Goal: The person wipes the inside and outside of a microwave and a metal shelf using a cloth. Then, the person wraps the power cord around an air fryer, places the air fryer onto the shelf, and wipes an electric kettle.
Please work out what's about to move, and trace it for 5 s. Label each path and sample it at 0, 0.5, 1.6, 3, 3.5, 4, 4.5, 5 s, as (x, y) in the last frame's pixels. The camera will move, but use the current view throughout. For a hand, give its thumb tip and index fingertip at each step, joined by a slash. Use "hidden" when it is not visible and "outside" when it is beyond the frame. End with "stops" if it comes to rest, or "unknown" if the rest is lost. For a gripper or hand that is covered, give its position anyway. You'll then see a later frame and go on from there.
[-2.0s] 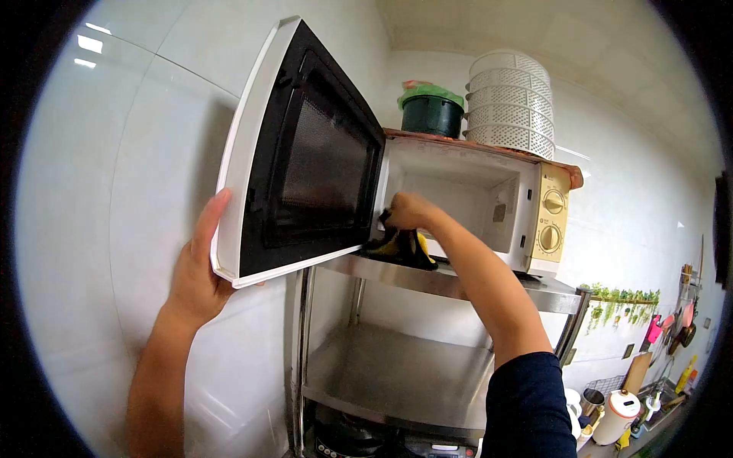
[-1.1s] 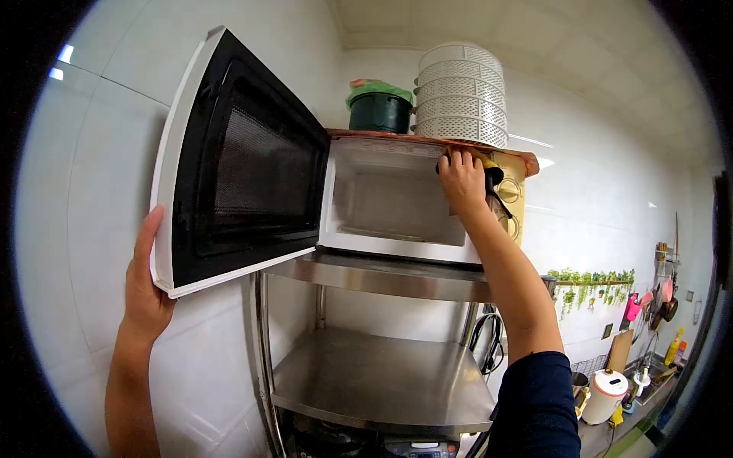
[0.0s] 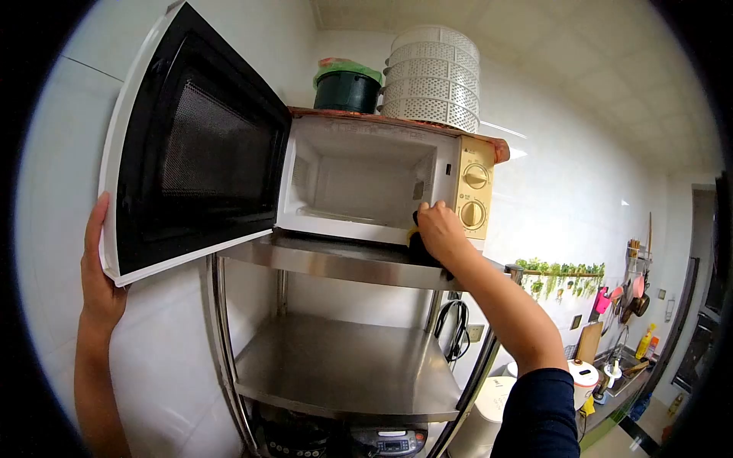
black and yellow cloth: (420, 245) (387, 224) (304, 217) (313, 172) (308, 168) (319, 227) (370, 230) (310, 219)
right hand: (428, 219)/(432, 215) (385, 201)/(378, 191) (289, 191)/(297, 183) (302, 136)/(313, 139) (297, 131)/(311, 134) (301, 207)/(307, 196) (353, 212)/(352, 200) (305, 199)/(310, 193)

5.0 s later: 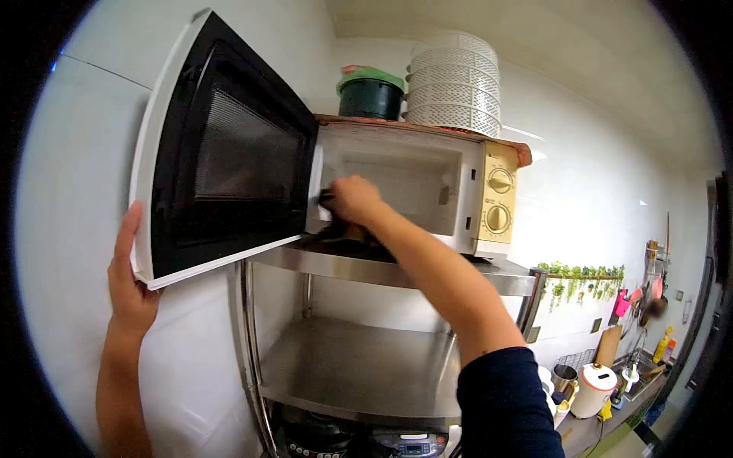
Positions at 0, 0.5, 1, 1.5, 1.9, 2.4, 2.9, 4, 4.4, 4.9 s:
black and yellow cloth: (339, 226) (421, 245) (459, 194) (464, 233) (449, 221) (451, 152) (395, 174) (450, 179) (370, 168) (380, 191)
right hand: (333, 205)/(339, 200) (424, 233)/(423, 231) (465, 168)/(467, 166) (470, 195)/(470, 192) (446, 171)/(450, 169) (451, 151)/(456, 154) (411, 147)/(415, 148) (437, 155)/(447, 155) (377, 154)/(394, 152) (342, 134)/(356, 134)

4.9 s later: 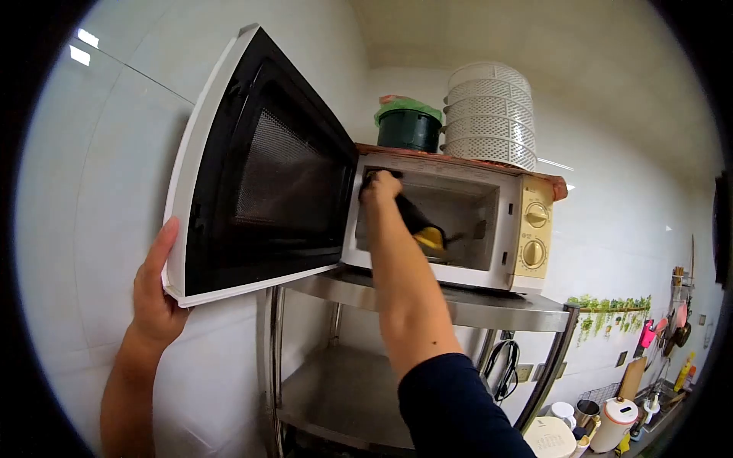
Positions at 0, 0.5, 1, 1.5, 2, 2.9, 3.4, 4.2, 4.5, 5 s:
black and yellow cloth: (417, 223) (380, 227) (374, 218) (368, 214) (366, 203) (434, 244) (424, 240) (380, 218) (369, 216) (374, 224)
right hand: (381, 164)/(394, 165) (408, 166)/(405, 172) (410, 175)/(409, 175) (395, 167)/(397, 175) (378, 170)/(385, 177) (452, 209)/(445, 206) (422, 235)/(432, 228) (390, 196)/(396, 193) (368, 196)/(370, 194) (389, 226)/(384, 223)

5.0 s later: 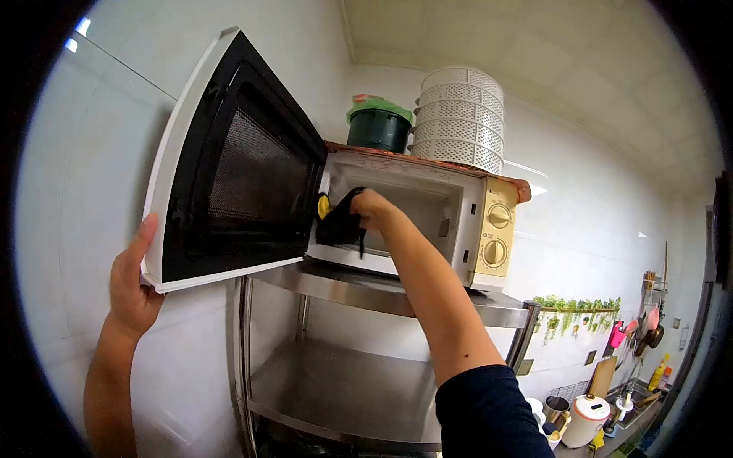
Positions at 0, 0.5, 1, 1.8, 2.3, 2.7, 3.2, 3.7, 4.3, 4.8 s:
black and yellow cloth: (340, 219) (415, 225) (411, 230) (448, 214) (454, 213) (447, 213) (397, 215) (447, 194) (340, 189) (343, 198)
right hand: (355, 221)/(350, 219) (420, 206)/(428, 200) (422, 203)/(428, 201) (425, 190)/(424, 195) (426, 193)/(428, 198) (422, 197)/(424, 201) (389, 181)/(397, 184) (414, 189)/(417, 186) (334, 178)/(334, 169) (342, 185)/(343, 174)

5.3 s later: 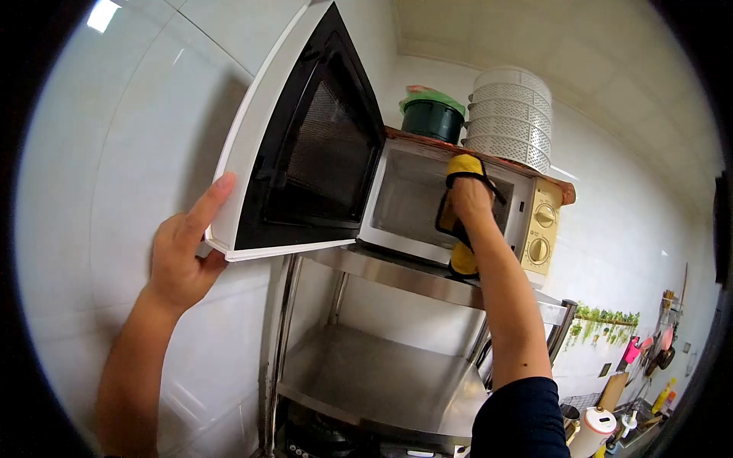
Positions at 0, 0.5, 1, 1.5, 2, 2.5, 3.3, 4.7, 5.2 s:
black and yellow cloth: (458, 200) (485, 225) (479, 247) (443, 221) (385, 201) (388, 209) (389, 209) (386, 217) (382, 221)
left hand: (231, 240)/(227, 178) (227, 242)/(224, 183) (233, 244)/(220, 183) (216, 239)/(192, 183) (222, 242)/(202, 188) (226, 242)/(209, 189) (226, 238)/(209, 183) (230, 237)/(218, 188) (226, 236)/(218, 181)
right hand: (457, 185)/(462, 180) (489, 203)/(484, 191) (479, 266)/(489, 255) (447, 202)/(444, 191) (380, 205)/(391, 195) (382, 215)/(382, 211) (392, 213)/(381, 208) (393, 227)/(389, 225) (400, 241)/(397, 239)

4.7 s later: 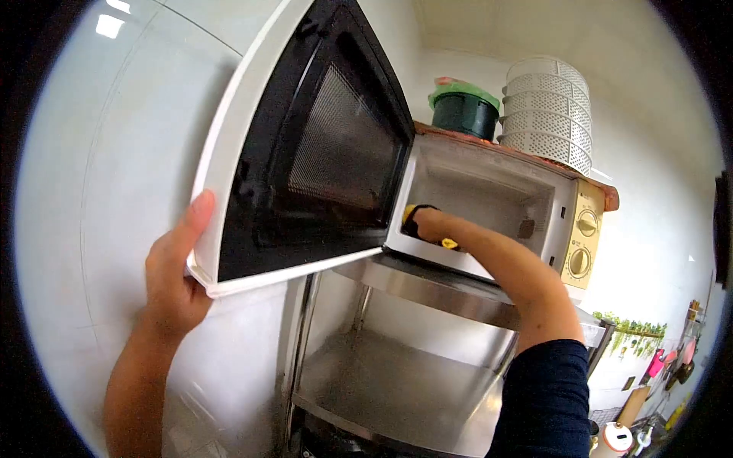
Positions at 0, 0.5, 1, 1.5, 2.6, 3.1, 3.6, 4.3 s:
black and yellow cloth: (416, 222) (412, 228) (417, 236) (483, 216) (529, 286) (613, 239) (559, 302) (556, 292)
left hand: (228, 255)/(204, 201) (223, 253)/(204, 192) (220, 252)/(203, 189) (218, 255)/(201, 194) (200, 254)/(190, 199) (204, 252)/(196, 197) (204, 252)/(188, 196) (202, 254)/(184, 199)
right hand: (423, 233)/(419, 230) (431, 250)/(428, 247) (440, 248)/(437, 248) (498, 201)/(497, 196) (526, 272)/(531, 267) (638, 212)/(634, 200) (570, 287)/(561, 281) (577, 283)/(569, 266)

